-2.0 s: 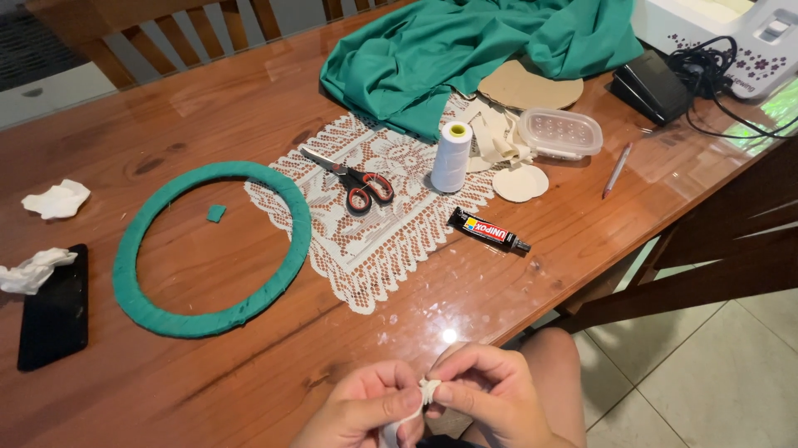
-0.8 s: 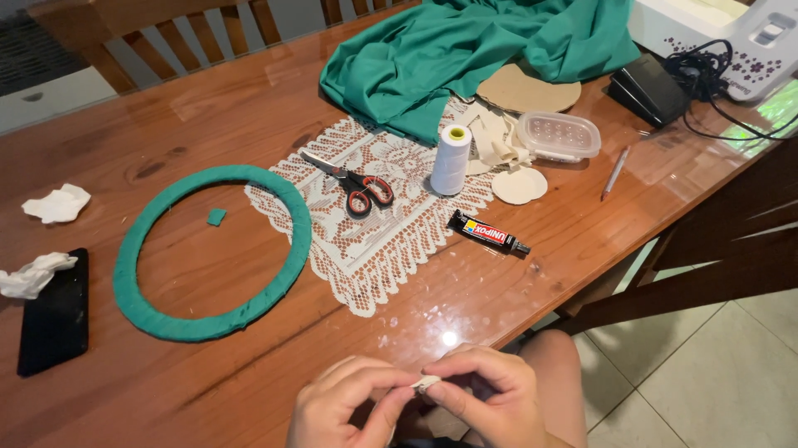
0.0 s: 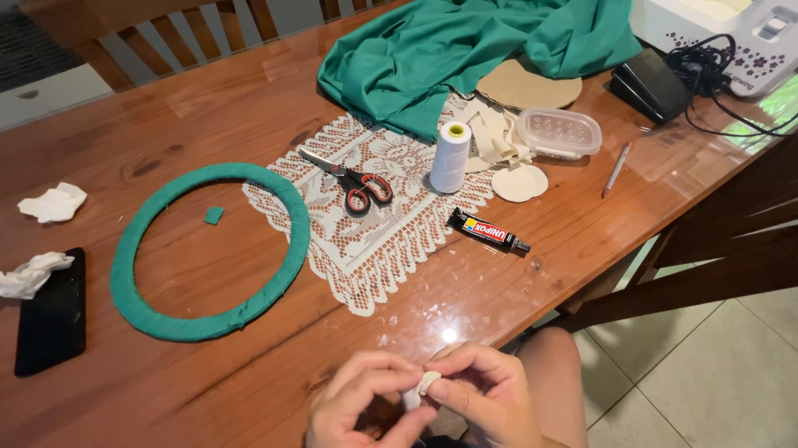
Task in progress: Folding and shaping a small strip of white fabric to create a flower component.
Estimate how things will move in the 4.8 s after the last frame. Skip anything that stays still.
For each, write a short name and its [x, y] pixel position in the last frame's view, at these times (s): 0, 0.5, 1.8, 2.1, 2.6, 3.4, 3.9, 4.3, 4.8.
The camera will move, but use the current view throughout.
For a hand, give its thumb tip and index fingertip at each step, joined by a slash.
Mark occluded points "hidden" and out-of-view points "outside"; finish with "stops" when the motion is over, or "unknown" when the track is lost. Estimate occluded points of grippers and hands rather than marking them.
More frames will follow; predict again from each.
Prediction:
white fabric strip: [424, 386] [419, 390] [421, 396] [420, 398] [413, 398] [415, 390] [419, 396] [420, 391] [412, 389]
left hand: [432, 396]/[424, 380] [412, 389]/[419, 382] [434, 403]/[422, 384] [426, 400]/[419, 392] [422, 393]/[415, 390] [409, 386]/[412, 381] [412, 396]/[406, 388] [420, 398]/[413, 389] [407, 383]/[409, 384]
right hand: [430, 389]/[432, 375] [423, 397]/[425, 384] [432, 401]/[435, 384] [429, 405]/[425, 381] [427, 398]/[426, 385] [423, 392]/[420, 380] [433, 394]/[428, 382] [432, 391]/[427, 377] [418, 403]/[419, 375]

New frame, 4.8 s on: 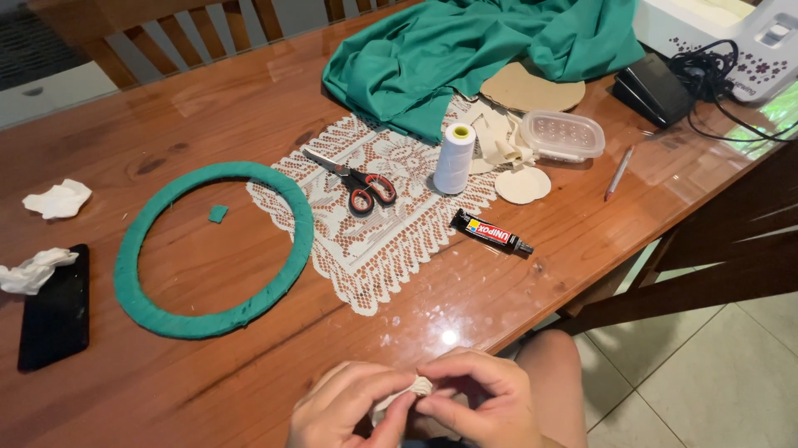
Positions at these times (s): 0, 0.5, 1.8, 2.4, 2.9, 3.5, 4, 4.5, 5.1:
left hand: [412, 382]/[414, 383] [406, 384]/[412, 384] [408, 385]/[412, 379] [402, 381]/[400, 392] [415, 394]/[415, 384] [421, 385]/[421, 382] [412, 393]/[411, 388] [422, 395]/[413, 388] [416, 389]/[418, 385]

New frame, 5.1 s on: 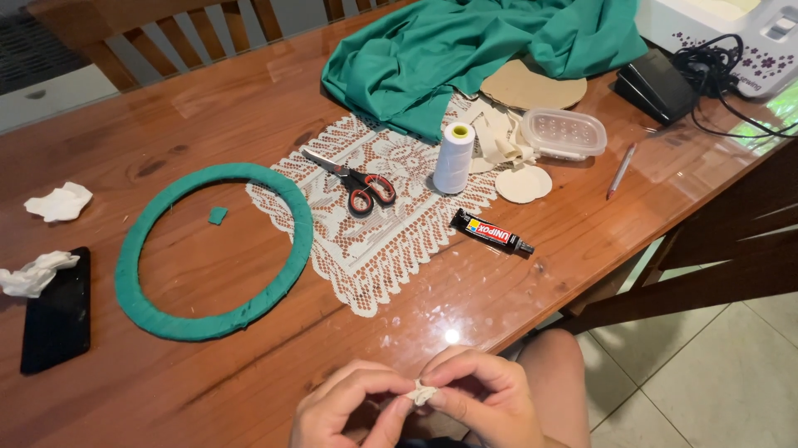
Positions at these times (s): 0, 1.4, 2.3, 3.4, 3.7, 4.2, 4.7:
left hand: [413, 393]/[416, 389] [404, 405]/[401, 408] [416, 398]/[409, 394] [407, 380]/[411, 382] [412, 391]/[405, 401] [416, 402]/[414, 393] [421, 386]/[421, 385]

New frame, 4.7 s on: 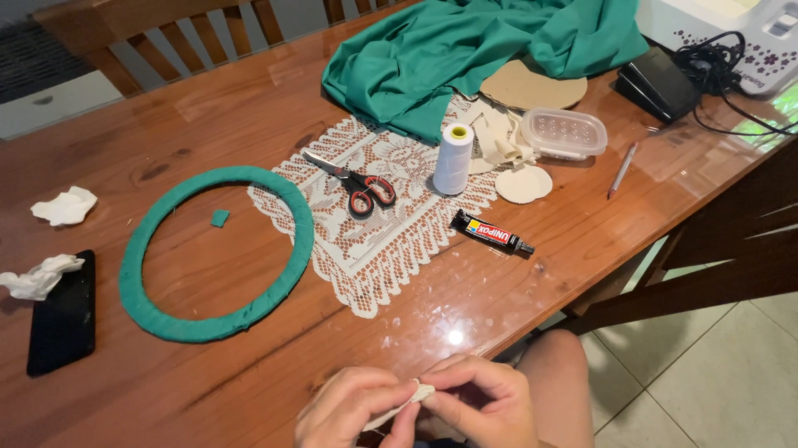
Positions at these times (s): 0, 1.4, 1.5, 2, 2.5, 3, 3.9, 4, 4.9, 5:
left hand: [418, 386]/[418, 386] [415, 401]/[410, 392] [419, 394]/[415, 386] [416, 390]/[418, 384] [407, 392]/[405, 393] [408, 408]/[398, 395] [411, 391]/[412, 388] [408, 392]/[414, 384] [414, 394]/[415, 388] [420, 392]/[415, 381]

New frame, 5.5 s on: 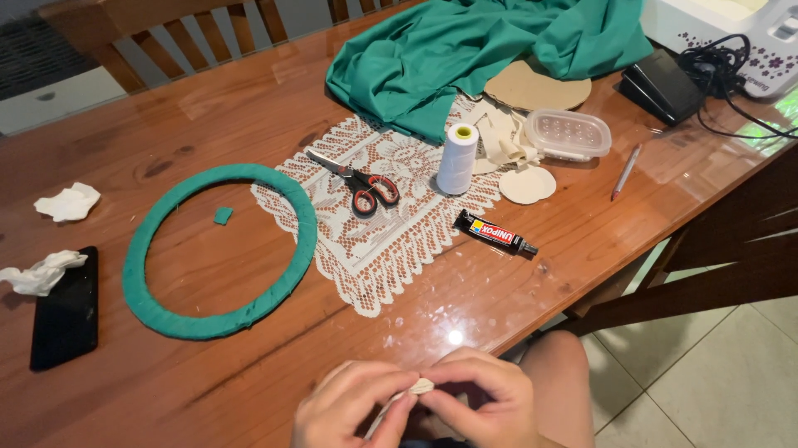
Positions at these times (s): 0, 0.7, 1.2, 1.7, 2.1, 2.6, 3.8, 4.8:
white fabric strip: [419, 387] [420, 405] [421, 388] [418, 390] [413, 396] [417, 409] [414, 395] [416, 382]
left hand: [413, 382]/[417, 378] [411, 403]/[408, 394] [427, 399]/[420, 383] [412, 385]/[414, 382] [402, 392]/[407, 388] [409, 407]/[400, 398] [400, 392]/[404, 391] [413, 383]/[412, 379]
right hand: [423, 398]/[425, 377] [431, 406]/[429, 390] [433, 393]/[433, 375] [419, 399]/[420, 377] [426, 401]/[426, 384] [426, 415]/[423, 397] [427, 399]/[425, 382] [423, 398]/[427, 371]

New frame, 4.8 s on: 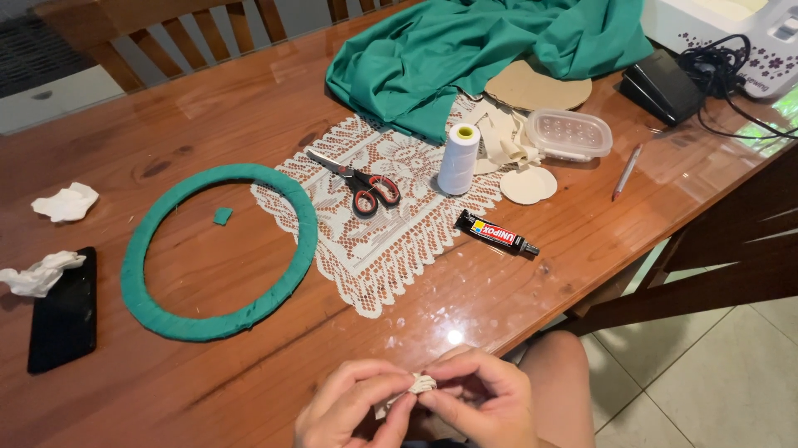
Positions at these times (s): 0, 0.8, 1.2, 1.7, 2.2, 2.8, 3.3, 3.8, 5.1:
white fabric strip: [419, 385] [417, 398] [418, 403] [417, 389] [424, 390] [420, 399] [421, 403] [423, 391] [427, 395]
left hand: [416, 386]/[416, 381] [408, 390]/[414, 390] [412, 406]/[407, 395] [429, 396]/[414, 388] [416, 388]/[418, 380] [410, 396]/[410, 396] [411, 401]/[403, 391] [426, 390]/[422, 383] [434, 398]/[426, 385]
right hand: [426, 400]/[430, 373] [431, 400]/[430, 388] [428, 404]/[427, 389] [429, 393]/[429, 377] [427, 396]/[426, 380] [432, 403]/[431, 388] [431, 404]/[431, 389] [428, 398]/[432, 377] [434, 402]/[433, 382]

